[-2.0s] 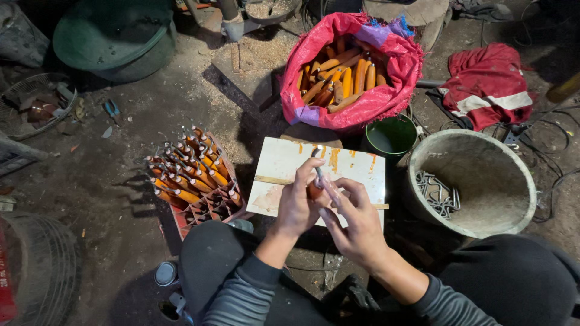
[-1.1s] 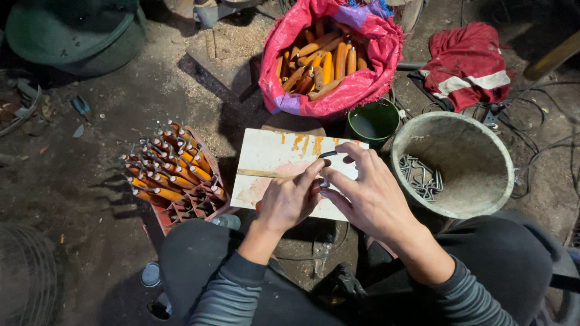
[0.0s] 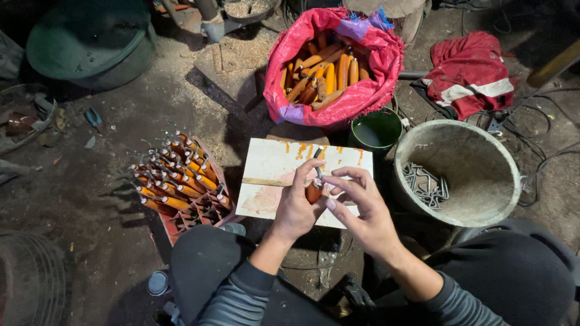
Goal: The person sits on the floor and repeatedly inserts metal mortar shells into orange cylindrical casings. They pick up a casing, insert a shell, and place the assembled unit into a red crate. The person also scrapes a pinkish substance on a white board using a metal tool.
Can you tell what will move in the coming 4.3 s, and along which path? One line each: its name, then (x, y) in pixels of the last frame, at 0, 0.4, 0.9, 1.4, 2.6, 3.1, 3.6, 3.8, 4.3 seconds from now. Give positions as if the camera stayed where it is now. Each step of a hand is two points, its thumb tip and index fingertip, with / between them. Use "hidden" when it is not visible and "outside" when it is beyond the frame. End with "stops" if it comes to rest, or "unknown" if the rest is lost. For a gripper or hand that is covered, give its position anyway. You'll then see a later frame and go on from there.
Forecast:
right hand: (329, 206)/(325, 180) (325, 215)/(318, 185) (321, 219)/(323, 184) (328, 207)/(326, 182) (331, 214)/(330, 177) (323, 213)/(322, 182) (328, 208)/(322, 181) (325, 204)/(331, 177) (318, 217)/(323, 179)

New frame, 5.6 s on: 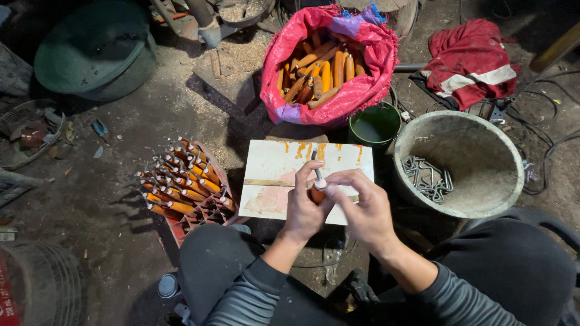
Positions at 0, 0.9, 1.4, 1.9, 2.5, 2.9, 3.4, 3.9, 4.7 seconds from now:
orange-handled tool with bent metal tip: (317, 194) (312, 192) (296, 199) (282, 201) (298, 201) (300, 202) (280, 206) (286, 206) (294, 189)
dark speckled rag: (355, 290) (356, 302) (364, 298) (356, 241) (316, 240) (316, 239) (323, 240) (266, 297) (266, 297)
left hand: (337, 190)/(318, 163) (325, 186)/(309, 163) (308, 195)/(290, 172) (293, 193)/(272, 172) (307, 201)/(286, 180) (312, 204)/(289, 182) (292, 196)/(264, 172) (284, 187)/(250, 160) (261, 186)/(249, 172)
right hand: (331, 193)/(330, 185) (367, 316)/(377, 298) (354, 265)/(343, 263) (353, 218)/(352, 212) (302, 216)/(311, 193) (308, 208)/(309, 196) (326, 246)/(322, 235) (286, 215)/(280, 211) (284, 205)/(291, 208)

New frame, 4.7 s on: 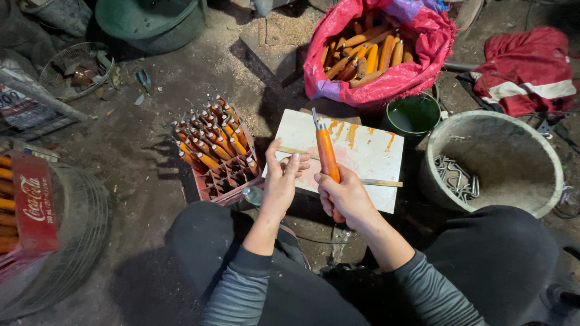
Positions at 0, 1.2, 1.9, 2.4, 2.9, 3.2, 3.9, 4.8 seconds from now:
orange-handled tool with bent metal tip: (328, 163) (325, 150) (175, 143) (176, 154) (183, 153) (185, 153) (192, 153) (216, 165)
left hand: (295, 155)/(284, 141) (305, 160)/(308, 165) (168, 136)/(157, 134) (173, 165)/(167, 167) (178, 169)/(167, 169) (179, 169)/(170, 170) (194, 172)/(186, 173) (240, 181)/(234, 166)
right hand: (316, 176)/(322, 181) (311, 179)/(317, 185) (293, 269)/(297, 263) (287, 261)/(288, 249) (292, 259)/(288, 250) (291, 267)/(293, 252) (302, 256)/(298, 248) (300, 254)/(296, 245)

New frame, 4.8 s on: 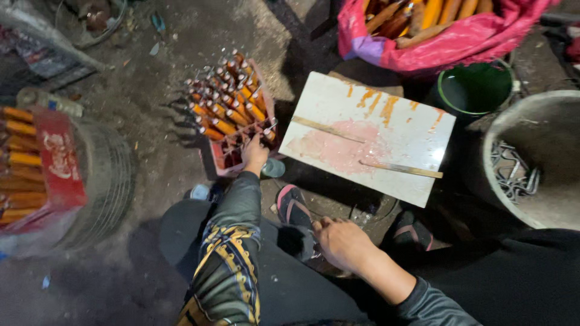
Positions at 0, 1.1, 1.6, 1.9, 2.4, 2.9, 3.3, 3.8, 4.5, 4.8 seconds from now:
orange-handled tool with bent metal tip: (269, 136) (312, 163) (354, 163) (403, 169) (454, 212) (447, 210) (444, 214) stops
left hand: (265, 146)/(259, 129) (310, 155)/(305, 141) (357, 157)/(350, 147) (415, 159)/(402, 148) (465, 209)/(452, 189) (458, 198)/(442, 180) (454, 205)/(443, 182) (451, 204)/(441, 182) (451, 208)/(444, 183) (452, 208)/(441, 186)
right hand: (322, 238)/(319, 225) (478, 98)/(474, 95) (485, 76)/(513, 66) (565, 111)/outside (471, 195)/(537, 130) (495, 181)/(518, 170) (446, 197)/(468, 169) (443, 212)/(463, 179) (451, 211)/(476, 168) (453, 211)/(481, 170)

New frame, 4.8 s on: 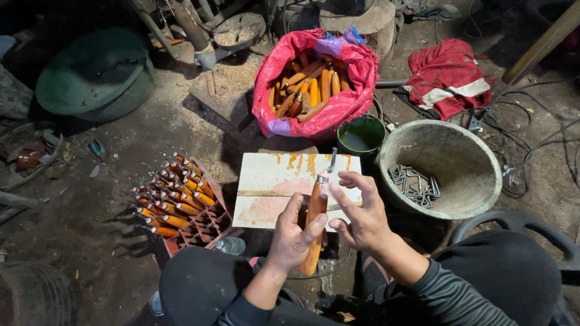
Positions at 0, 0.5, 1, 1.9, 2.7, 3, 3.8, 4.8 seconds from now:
orange-handled tool with bent metal tip: (315, 223) (315, 223) (316, 222) (317, 222) (306, 225) (270, 200) (270, 206) (293, 216)
left hand: (326, 218)/(320, 207) (328, 220)/(319, 209) (330, 222)/(318, 208) (329, 223)/(317, 209) (310, 217)/(306, 197) (268, 185)/(271, 181) (271, 190)/(272, 194) (292, 201)/(300, 197)
right hand: (327, 219)/(328, 185) (329, 218)/(326, 189) (332, 222)/(329, 190) (339, 216)/(340, 184) (331, 214)/(332, 186) (331, 213)/(325, 198) (308, 212)/(314, 209) (315, 179)/(302, 181)

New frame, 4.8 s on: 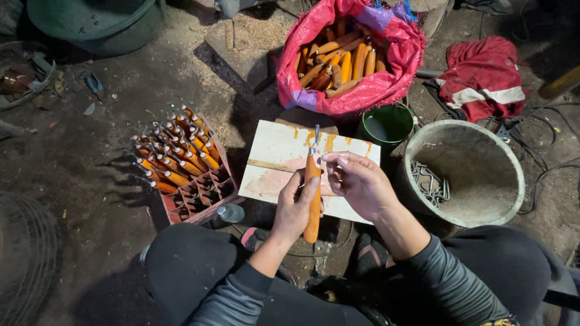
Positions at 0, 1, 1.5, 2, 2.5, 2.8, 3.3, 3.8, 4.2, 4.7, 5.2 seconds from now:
left hand: (315, 180)/(321, 175) (312, 177)/(320, 171) (312, 178)/(317, 166) (308, 181)/(321, 173) (311, 179)/(322, 169) (311, 180)/(320, 169) (313, 181)/(321, 171) (320, 187)/(323, 180) (326, 193)/(323, 178) (316, 186)/(320, 171) (310, 181)/(317, 174)
right hand: (344, 160)/(328, 159) (329, 178)/(319, 156) (323, 184)/(319, 161) (326, 186)/(332, 150) (306, 199)/(322, 153) (309, 196)/(330, 149) (324, 189)/(338, 149) (327, 177)/(330, 161) (330, 171)/(327, 171) (327, 190)/(332, 153) (305, 198)/(330, 154)

